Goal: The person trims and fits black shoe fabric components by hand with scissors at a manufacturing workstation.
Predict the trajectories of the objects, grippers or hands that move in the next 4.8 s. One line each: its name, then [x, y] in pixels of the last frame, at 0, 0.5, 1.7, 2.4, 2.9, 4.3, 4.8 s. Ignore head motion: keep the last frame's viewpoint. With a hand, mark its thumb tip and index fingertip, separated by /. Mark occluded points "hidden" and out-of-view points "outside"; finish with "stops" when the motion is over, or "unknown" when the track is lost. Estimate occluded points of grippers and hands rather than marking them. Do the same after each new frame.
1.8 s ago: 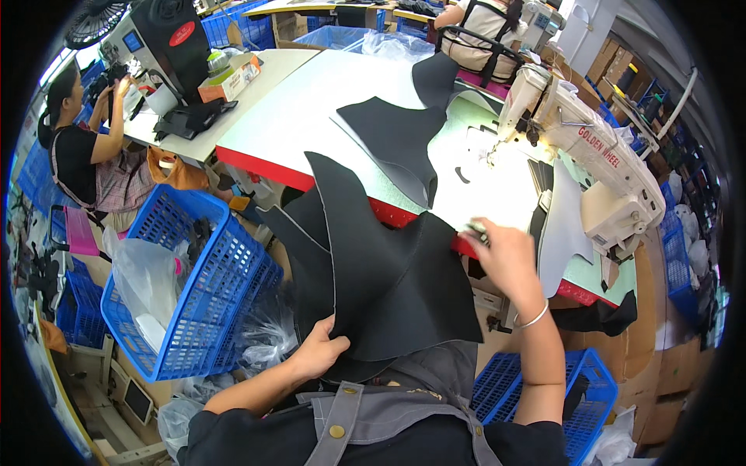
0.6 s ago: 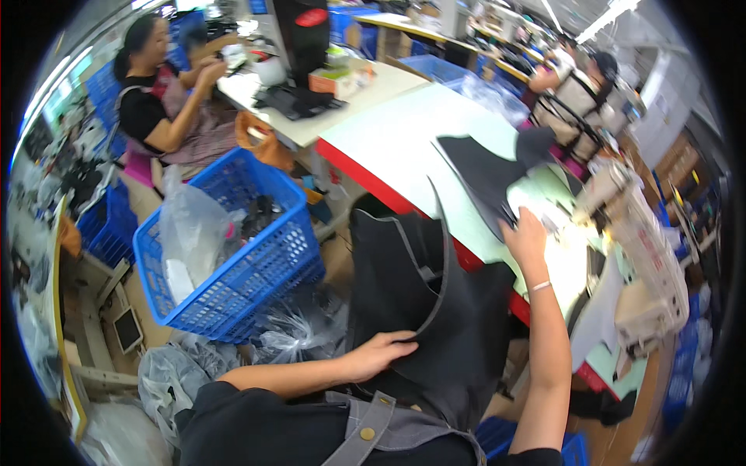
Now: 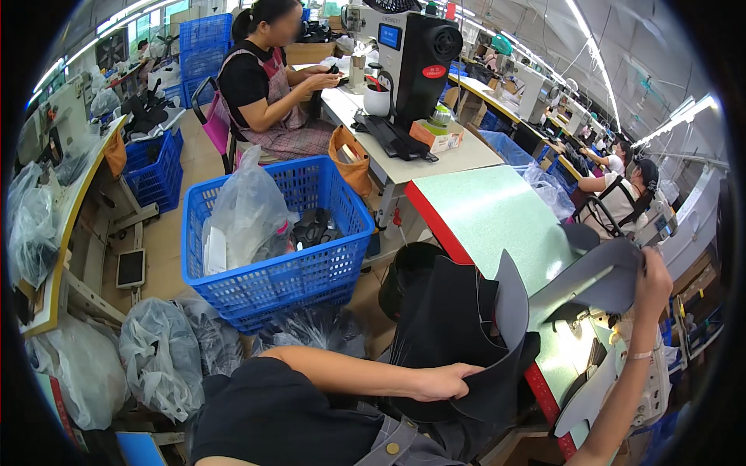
small thread snips: [642, 263] [591, 335] hidden [539, 382] [552, 354] [476, 394] [487, 409]
stack of black fabric shoe uppers: [495, 355] [511, 365] [513, 345] [508, 349] [511, 349] [508, 342] [513, 346]
black fabric shoe upper: [589, 277] [562, 323] [555, 350] [555, 354] [552, 352] [541, 352] [536, 351]
left hand: [457, 401]/[495, 382] [501, 401]/[519, 385] [510, 380]/[524, 364] [506, 379]/[519, 367] [508, 376]/[519, 366] [512, 366]/[514, 363] [487, 381]/[509, 365]
right hand: [646, 259]/[647, 250] [582, 339]/[587, 315] [568, 352]/[564, 351] [543, 386]/[550, 361] [562, 358]/[568, 343] [483, 393]/[488, 380] [501, 406]/[502, 389]

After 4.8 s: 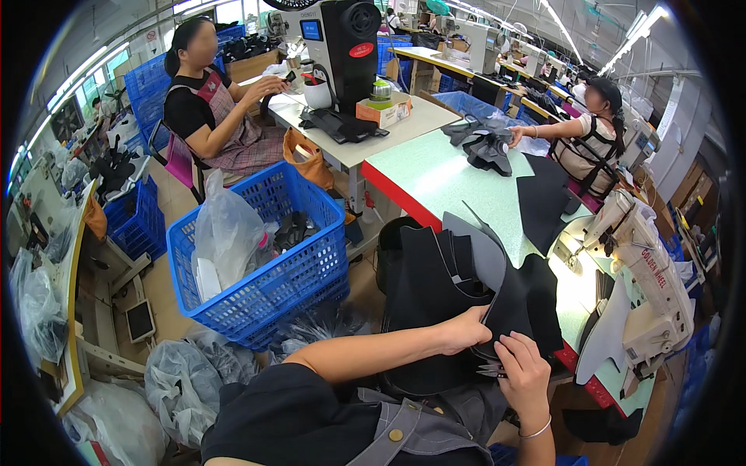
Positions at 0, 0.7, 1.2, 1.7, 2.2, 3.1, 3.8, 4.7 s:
small thread snips: [491, 370] [493, 369] [488, 373] [556, 265] [547, 262] hidden hidden [458, 371]
stack of black fabric shoe uppers: [504, 299] [505, 299] [505, 309] [506, 313] [505, 315] [506, 314] [499, 294] [492, 316]
black fabric shoe upper: [521, 301] [523, 300] [517, 306] [514, 310] [513, 313] [513, 311] [504, 290] hidden
black fabric shoe upper: [541, 204] [541, 204] [541, 204] [541, 204] [547, 210] [549, 214] [540, 147] [512, 289]
left hand: [486, 340]/[508, 319] [493, 333]/[507, 322] [473, 345]/[492, 331] [462, 347]/[483, 330] [460, 347]/[481, 331] [461, 347]/[479, 332] [468, 321]/[477, 308] [455, 346]/[471, 333]
right hand: [505, 365]/[500, 346] [508, 357]/[505, 344] [494, 362]/[492, 352] [556, 275]/[566, 266] [548, 271]/[556, 260] [542, 276]/[545, 271] [567, 146]/[565, 142] [473, 366]/[475, 351]

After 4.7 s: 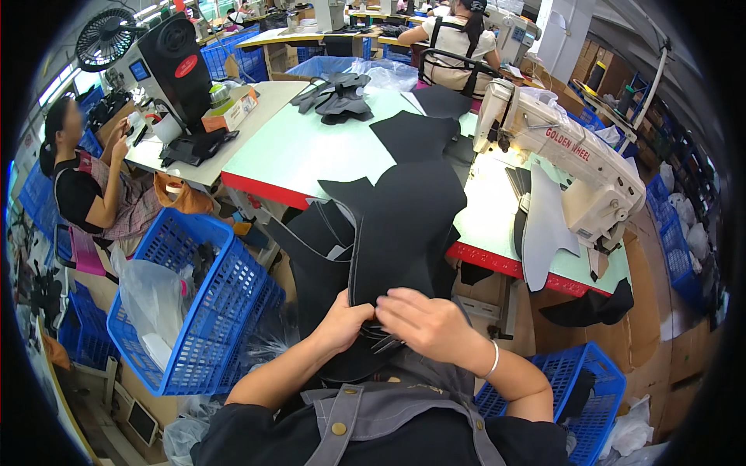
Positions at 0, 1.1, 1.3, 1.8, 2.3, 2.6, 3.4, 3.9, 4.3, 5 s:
small thread snips: [385, 339] [458, 275] [459, 266] [460, 242] [461, 220] [461, 207] [430, 210] [427, 196] [436, 174] [458, 113]
stack of black fabric shoe uppers: [396, 268] [398, 259] [400, 257] [401, 267] [398, 262] [397, 265] [395, 263] [399, 254] [400, 234] [375, 271]
black fabric shoe upper: [402, 233] [395, 234] [397, 242] [404, 244] [398, 250] [398, 260] [397, 258] [399, 252] hidden hidden
black fabric shoe upper: [416, 135] [416, 135] [416, 135] [416, 135] [416, 135] [416, 135] [416, 135] [414, 137] [405, 205] [361, 277]
black fabric shoe upper: [443, 101] [443, 101] [443, 101] [443, 101] [443, 101] [443, 101] [443, 101] [443, 101] [443, 101] [421, 122]
left hand: [375, 313]/[386, 293] [363, 310]/[375, 269] [360, 308]/[371, 268] [374, 317]/[389, 286] [385, 311]/[394, 284] [380, 331]/[391, 298] [376, 335]/[382, 304] [379, 305]/[392, 284] [373, 286]/[385, 248] [356, 343]/[370, 327]
right hand: [400, 326]/[391, 313] [450, 253]/[448, 243] [482, 263]/[483, 257] [461, 301]/[458, 286] [391, 280]/[388, 246] [448, 206]/[457, 193] [432, 215]/[440, 209] [435, 208]/[429, 192] [441, 204]/[436, 190] [443, 104]/[450, 110]

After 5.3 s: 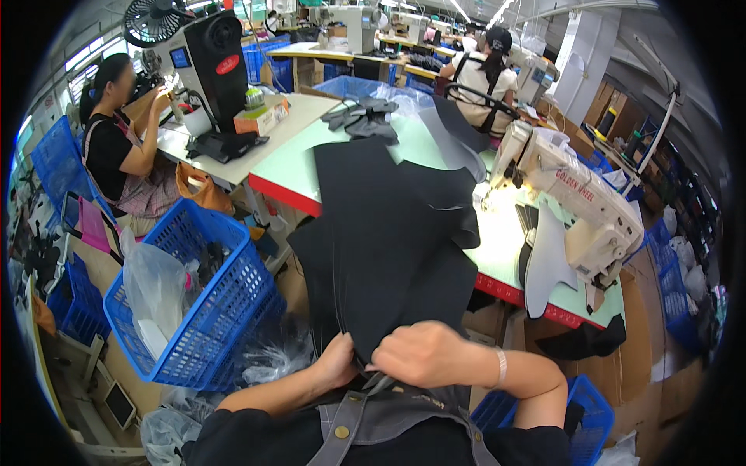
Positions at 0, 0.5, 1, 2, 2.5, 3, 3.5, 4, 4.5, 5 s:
small thread snips: [378, 380] [363, 389] [455, 305] [413, 262] [430, 267] [447, 271] [436, 268] [437, 243] [442, 244] [444, 247]
stack of black fabric shoe uppers: [385, 274] [386, 288] [385, 290] [374, 304] [368, 311] [361, 312] [362, 312] [377, 309] [361, 303] [374, 311]
black fabric shoe upper: [385, 245] [394, 278] [387, 285] [379, 301] [377, 310] [371, 311] [370, 312] [380, 304] [343, 284] [369, 306]
left hand: [365, 330]/[378, 328] [372, 344]/[381, 343] [353, 357]/[365, 333] [361, 375]/[365, 350] [357, 352]/[356, 330] [349, 364]/[350, 342] [351, 364]/[353, 343] [359, 312]/[366, 311] [344, 333]/[338, 318] [390, 390]/[417, 366]
right hand: [384, 368]/[393, 358] [367, 377]/[377, 371] [462, 287]/[457, 277] [416, 273]/[416, 262] [442, 261]/[446, 250] [462, 283]/[461, 273] [449, 277]/[449, 265] [436, 246]/[441, 229] [442, 247]/[445, 231] [441, 253]/[444, 235]

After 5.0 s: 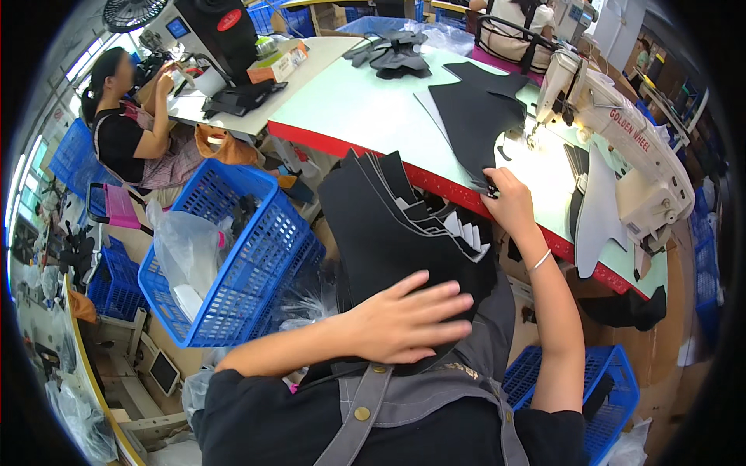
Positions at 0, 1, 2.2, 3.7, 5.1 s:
small thread snips: [487, 189] [491, 189] [523, 143] [440, 348] [457, 193]
black fabric shoe upper: [402, 256] [413, 257] [399, 227] hidden hidden
black fabric shoe upper: [474, 122] [472, 129] [465, 114] [406, 241] [413, 249]
left hand: [422, 353]/[454, 328] [372, 307]/[406, 309] [436, 287]/[453, 247] [372, 263]/[377, 245] [395, 313]/[386, 285]
right hand: [484, 194]/[487, 174] [491, 191]/[492, 172] [519, 136]/[521, 137] [446, 319]/[433, 311] [469, 204]/[472, 192]

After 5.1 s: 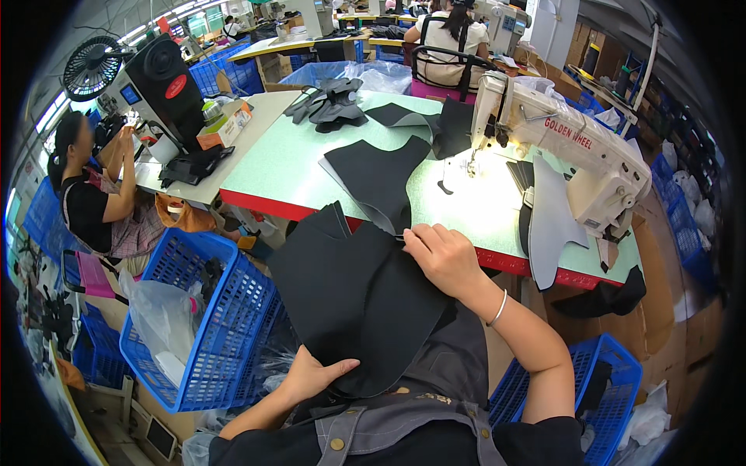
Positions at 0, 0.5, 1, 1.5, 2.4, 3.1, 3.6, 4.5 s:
small thread snips: [400, 239] [394, 213] [380, 278] [355, 387] [380, 167] hidden hidden [410, 370]
stack of black fabric shoe uppers: [356, 320] [356, 320] [362, 305] [344, 292] [328, 323] stops
black fabric shoe upper: [359, 303] [361, 302] [362, 298] [315, 279] hidden hidden hidden hidden
black fabric shoe upper: [377, 177] [378, 157] [379, 133] [368, 268] [356, 306] [356, 306] [356, 306] hidden
black fabric shoe upper: [402, 118] [402, 118] [402, 118] [402, 118] [428, 192] [393, 249] [397, 290] [395, 272]
left hand: [359, 360]/[347, 335] [353, 356]/[346, 329] [342, 361]/[360, 340] [364, 362]/[369, 335] [296, 307]/[295, 334] [321, 235]/[325, 202] [355, 318]/[360, 334] [312, 242]/[291, 215]
right hand: [413, 247]/[413, 235] [383, 226]/[397, 195] [402, 133]/[414, 125] [363, 351]/[351, 338] [398, 138]/[367, 126] [438, 310]/[420, 314] [438, 353]/[433, 350] [415, 368]/[405, 363]

